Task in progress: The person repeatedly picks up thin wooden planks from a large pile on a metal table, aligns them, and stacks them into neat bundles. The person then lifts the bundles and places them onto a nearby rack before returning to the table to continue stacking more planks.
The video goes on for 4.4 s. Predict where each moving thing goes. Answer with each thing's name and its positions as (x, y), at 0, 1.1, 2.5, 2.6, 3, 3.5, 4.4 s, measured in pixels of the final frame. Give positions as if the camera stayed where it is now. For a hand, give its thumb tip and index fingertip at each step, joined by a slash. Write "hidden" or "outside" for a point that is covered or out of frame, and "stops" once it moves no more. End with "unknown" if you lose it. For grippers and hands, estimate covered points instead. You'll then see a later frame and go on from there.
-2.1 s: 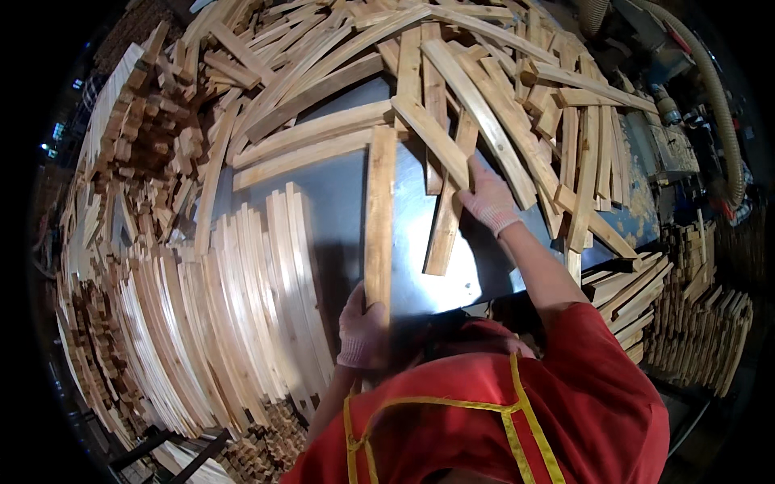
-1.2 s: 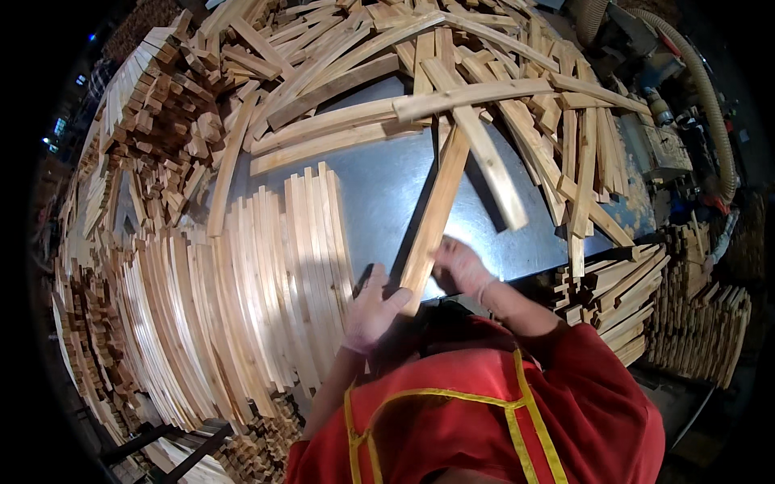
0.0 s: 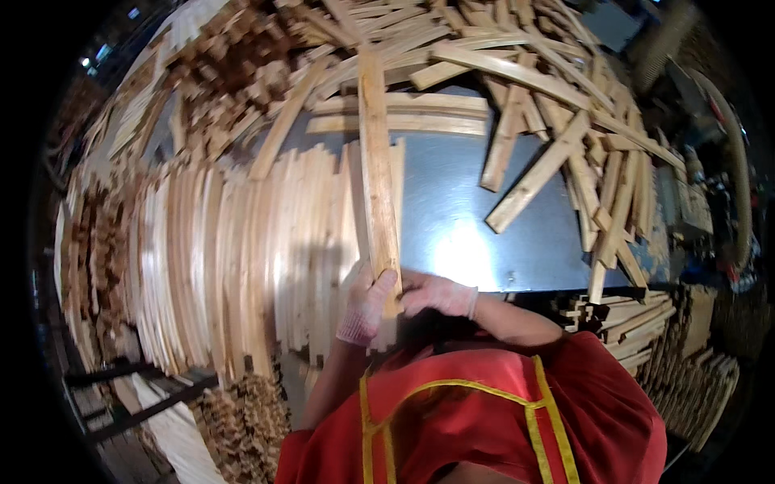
pale wooden plank: (539, 172) (567, 160) hidden hidden hidden hidden hidden
wooden plank: (506, 131) (484, 201) (471, 206) (472, 205) (454, 216) (412, 244) hidden
wooden plank: hidden (590, 158) (590, 158) (592, 170) (544, 193) (439, 243) hidden
wooden plank: hidden hidden (622, 110) (622, 110) (622, 110) (622, 110) (594, 181)
yellowish wooden plank: hidden hidden hidden hidden (563, 127) (563, 127) (498, 184)
left hand: (388, 275)/(390, 262) (475, 263)/(467, 248) (467, 265)/(445, 228) (463, 262)/(442, 225) (454, 259)/(443, 241) (425, 269)/(406, 239) (478, 284)/(468, 285)
right hand: (399, 300)/(387, 286) (525, 189)/(525, 162) (542, 192)/(553, 168) (566, 180)/(578, 159) (513, 219)/(524, 194) (487, 254)/(480, 237) (563, 205)/(547, 180)

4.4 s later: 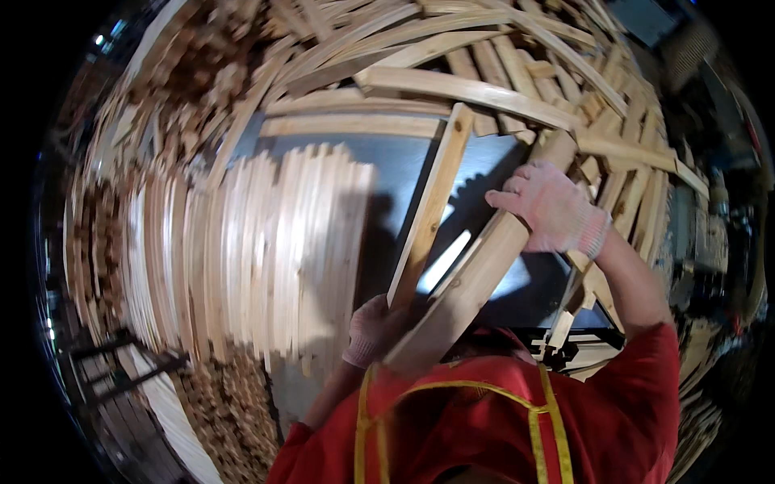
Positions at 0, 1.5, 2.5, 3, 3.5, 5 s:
yellowish wooden plank: (430, 206) (466, 262) hidden hidden hidden hidden
pale wooden plank: (470, 92) (470, 92) (449, 114) (410, 252) (412, 243) hidden
left hand: (407, 309)/(402, 305) (431, 338)/(440, 295) (396, 315)/(387, 285) (401, 319)/(391, 280) (421, 314)/(423, 276) (430, 332)/(428, 304)
right hand: (516, 238)/(498, 204) (530, 262)/(535, 250) (480, 163)/(495, 141) (422, 298)/(428, 281) (596, 224)/(607, 224) (542, 159)/(567, 168)

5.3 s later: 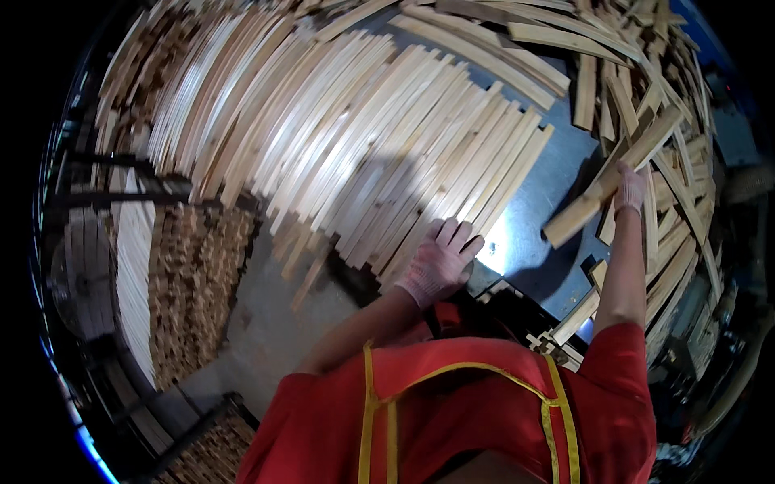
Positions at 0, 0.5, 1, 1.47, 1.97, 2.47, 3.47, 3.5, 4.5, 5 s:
wooden plank: (614, 177) (509, 212) (512, 212) hidden hidden hidden hidden hidden hidden hidden
tan wooden plank: hidden (396, 158) (387, 164) (398, 173) (290, 181) (263, 107) (264, 122) (264, 120) (257, 124) hidden
left hand: (467, 267)/(476, 238) (344, 248)/(334, 239) (325, 233)/(337, 238) (358, 282)/(363, 250) (304, 177)/(305, 172) (257, 126)/(250, 107) (238, 182)/(241, 179) (242, 183)/(241, 180) (269, 200)/(264, 194) (343, 207)/(357, 207)
right hand: (617, 163)/(622, 158) (520, 204)/(533, 195) (415, 321)/(411, 295) (469, 223)/(468, 205) (378, 209)/(368, 150) (465, 246)/(486, 207) (481, 259)/(500, 233) (479, 258)/(498, 233) (505, 246)/(532, 231) (494, 236)/(519, 208)

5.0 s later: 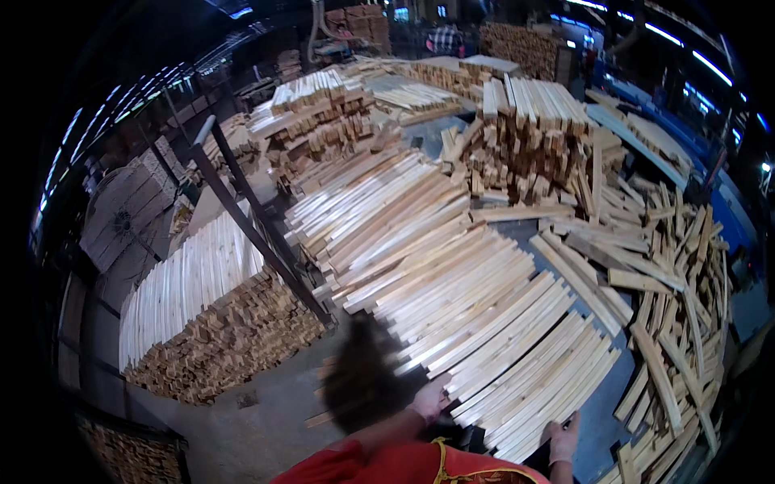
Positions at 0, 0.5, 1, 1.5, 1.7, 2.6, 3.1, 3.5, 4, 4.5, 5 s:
wooden plank: (490, 329) (489, 337) (428, 273) hidden hidden hidden hidden hidden hidden hidden hidden
bundle of wooden planks: (539, 381) (539, 381) (539, 381) (539, 381) (534, 374) (586, 378) (573, 401) (530, 371) (533, 375) (526, 370) (526, 370)
wooden plank: hidden hidden hidden hidden hidden hidden hidden hidden (530, 374) (539, 366) (560, 366)
left hand: (449, 375)/(456, 379) (514, 356)/(511, 341) (409, 292)/(413, 272) (425, 401)/(419, 399) (447, 423)/(446, 420) (580, 373)/(562, 344) (548, 367)/(561, 335) (500, 354)/(508, 345) (473, 439)/(469, 437) (489, 440)/(497, 417) (453, 421)/(464, 395)
right hand: (554, 426)/(577, 408) (496, 414)/(506, 391) (495, 431)/(503, 419) (565, 429)/(579, 428) (558, 409)/(574, 402) (616, 383)/(618, 380) (599, 414)/(616, 403) (570, 416)/(579, 402) (565, 415)/(572, 397) (548, 382)/(547, 372) (541, 391)/(538, 383)

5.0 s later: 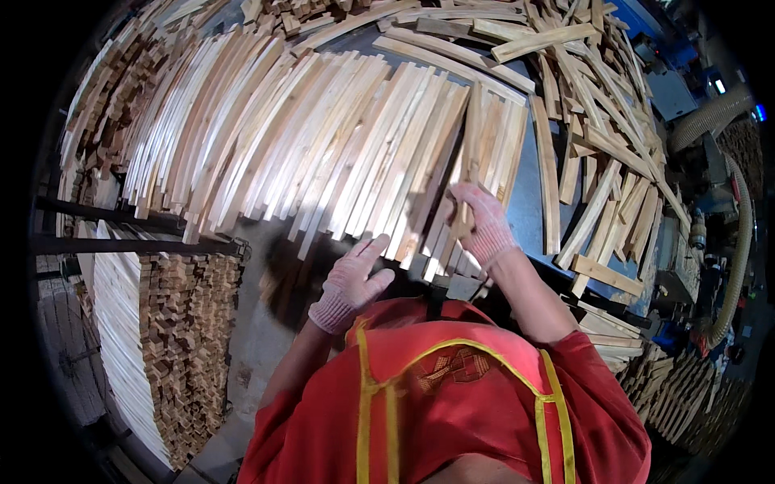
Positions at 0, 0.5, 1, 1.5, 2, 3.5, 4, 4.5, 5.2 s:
bundle of wooden planks: (436, 179) (436, 179) (440, 173) (436, 189) (442, 196) (124, 344) (120, 405) (153, 420) hidden
wooden plank: (469, 157) (523, 47) (523, 47) (523, 47) (523, 47) hidden hidden hidden hidden
left hand: (384, 274)/(377, 239) (280, 226)/(295, 225) (351, 203)/(337, 194) (381, 229)/(348, 188) (378, 227)/(355, 185) (158, 456)/(131, 443) (134, 458)/(131, 451) (154, 448)/(159, 451) (170, 389)/(149, 376)
right hand: (457, 192)/(451, 184) (555, 164)/(547, 167) (516, 175)/(523, 175) (511, 208)/(513, 209) (518, 220)/(510, 214) (167, 311)/(162, 285) (115, 379)/(116, 369) (142, 413)/(141, 395) (246, 402)/(258, 374)

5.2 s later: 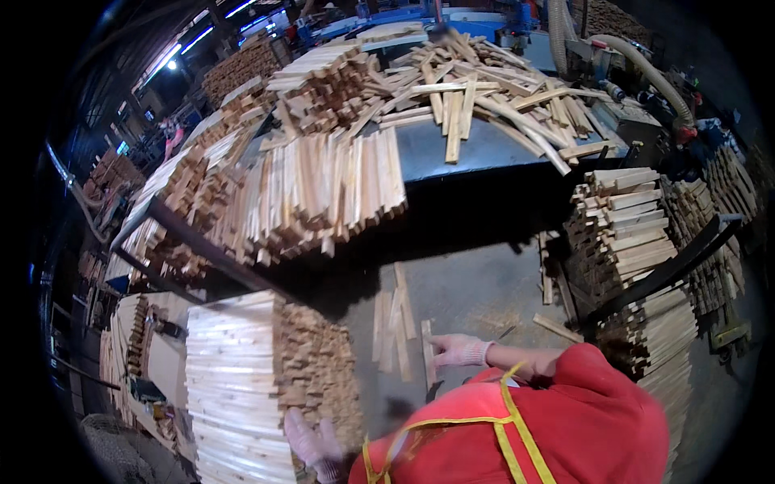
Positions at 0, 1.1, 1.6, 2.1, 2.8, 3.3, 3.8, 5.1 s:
wooden plank: (454, 127) (447, 103) (419, 130) (396, 148) (395, 151) (395, 151) hidden hidden
wooden plank: hidden (517, 153) (501, 194) (501, 194) (501, 194) (496, 193) (491, 192) hidden
wooden plank: (467, 109) (467, 109) (467, 109) (467, 109) (426, 127) (402, 153) hidden hidden
wooden plank: hidden hidden (562, 163) (489, 138) (459, 144) (460, 133) (404, 157) hidden
knotty wooden plank: hidden hidden (448, 151) (448, 151) (448, 151) (448, 151) (448, 151) (410, 157)
left hand: (324, 428)/(292, 416) (454, 160)/(439, 146) (418, 188)/(410, 178) (404, 190)/(390, 174) (424, 169)/(408, 157) (435, 164)/(418, 154) (421, 173)/(406, 159) (424, 176)/(414, 160)
right hand: (428, 368)/(426, 342) (525, 181)/(534, 188) (544, 176)/(550, 183) (492, 148)/(503, 148) (487, 153)/(482, 141) (451, 137)/(452, 139) (489, 175)/(488, 159) (421, 135)/(423, 133)

